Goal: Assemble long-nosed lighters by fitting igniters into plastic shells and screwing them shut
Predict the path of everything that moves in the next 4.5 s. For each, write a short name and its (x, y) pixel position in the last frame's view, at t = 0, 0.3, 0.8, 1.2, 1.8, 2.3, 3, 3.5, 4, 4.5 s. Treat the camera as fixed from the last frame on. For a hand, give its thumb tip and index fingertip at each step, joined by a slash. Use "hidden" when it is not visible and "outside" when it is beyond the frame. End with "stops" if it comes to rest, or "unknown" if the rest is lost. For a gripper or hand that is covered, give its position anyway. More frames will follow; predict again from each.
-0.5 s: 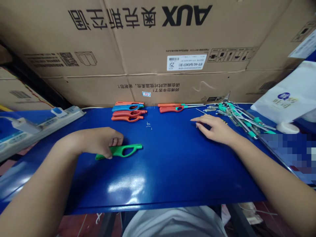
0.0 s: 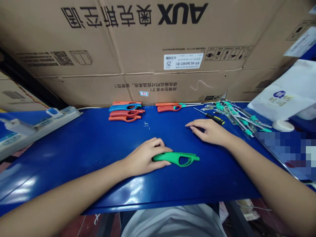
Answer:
green lighter shell half: (175, 159) (169, 145) (169, 140) (170, 138) (171, 138) (172, 139) (171, 138) (171, 137) stops
green lighter shell half: (175, 157) (169, 143) (169, 138) (170, 134) (179, 156) (176, 155) (174, 150) (174, 151) (174, 150) (176, 149)
left hand: (168, 164)/(173, 154) (166, 151)/(167, 141) (161, 147)/(165, 138) (156, 143)/(154, 145) (160, 143)/(163, 139) (163, 148)/(167, 142) (159, 147)/(165, 143) (160, 148)/(165, 142) (159, 147)/(165, 142) (166, 161)/(172, 143)
right hand: (191, 128)/(185, 128) (182, 148)/(179, 136) (180, 143)/(183, 141) (184, 134)/(184, 134) (185, 140)/(190, 144) (185, 147)/(183, 141) (183, 145)/(182, 143) (183, 143)/(181, 143) (182, 144)/(180, 142) (222, 114)/(226, 112)

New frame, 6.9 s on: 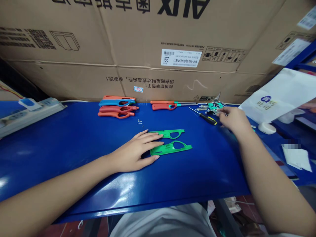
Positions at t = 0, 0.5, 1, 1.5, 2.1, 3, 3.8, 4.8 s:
metal igniter tube with teal tip: hidden hidden hidden hidden (199, 120) (180, 141) (180, 144) (178, 138)
right hand: (220, 115)/(216, 114) (213, 118)/(215, 118) (211, 113)/(213, 118) (209, 111)/(213, 119) (192, 119)/(191, 124) (178, 145)/(172, 136) (185, 145)/(184, 146) (181, 140)/(182, 142)

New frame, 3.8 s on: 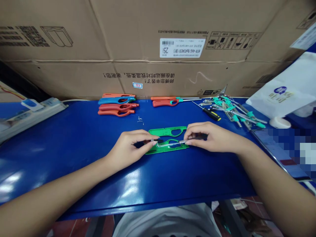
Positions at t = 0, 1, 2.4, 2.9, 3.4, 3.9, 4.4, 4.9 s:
metal igniter tube with teal tip: (182, 142) (180, 136) (183, 144) (185, 146) (185, 148) (185, 148) (185, 146) (181, 149)
left hand: (157, 142)/(160, 140) (154, 141)/(158, 138) (157, 147)/(160, 145) (159, 147)/(162, 146) stops
right hand: (187, 144)/(186, 144) (182, 138)/(184, 140) (186, 146)/(186, 146) (190, 148)/(190, 149) (190, 149)/(190, 152) (190, 147)/(192, 152) (187, 147)/(189, 149) (180, 149)/(185, 149)

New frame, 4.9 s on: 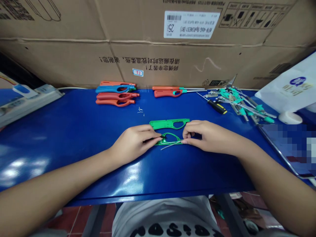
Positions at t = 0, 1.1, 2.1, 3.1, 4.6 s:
metal igniter tube with teal tip: (183, 142) hidden (189, 139) (191, 139) (186, 140)
left hand: (160, 141)/(163, 136) (160, 140)/(163, 137) (160, 141)/(166, 136) (162, 143)/(168, 138) (159, 150)/(170, 148)
right hand: (182, 142)/(186, 142) (174, 150)/(177, 151) (172, 136)/(170, 138) (175, 135)/(173, 139) (179, 146)/(173, 145)

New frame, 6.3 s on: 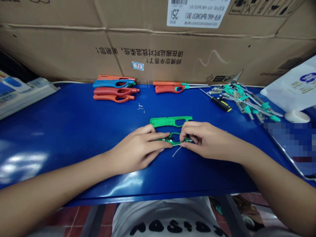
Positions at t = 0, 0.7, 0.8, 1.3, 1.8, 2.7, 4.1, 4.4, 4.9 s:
metal igniter tube with teal tip: (189, 139) (188, 139) (188, 139) (190, 141) (189, 140) (191, 139) (197, 141) stops
right hand: (182, 144)/(182, 144) (182, 141)/(183, 144) (183, 143)/(183, 145) (187, 145)/(184, 148) (188, 144)/(183, 148) (186, 141)/(180, 144) (223, 96)/(222, 92) (221, 95)/(220, 96) (220, 95)/(217, 99)

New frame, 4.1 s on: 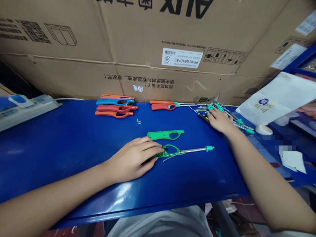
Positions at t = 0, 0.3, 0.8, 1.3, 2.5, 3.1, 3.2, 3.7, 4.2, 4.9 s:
small teal trigger piece: hidden hidden hidden hidden (178, 143) (173, 145) (171, 148) (167, 151) stops
right hand: (208, 113)/(207, 110) (206, 113)/(206, 114) (205, 113)/(204, 115) (206, 112)/(204, 109) (180, 143)/(180, 141) (179, 147)/(179, 149) (178, 150)/(178, 152) (174, 152)/(173, 156) (175, 153)/(172, 155) (174, 154)/(173, 158)

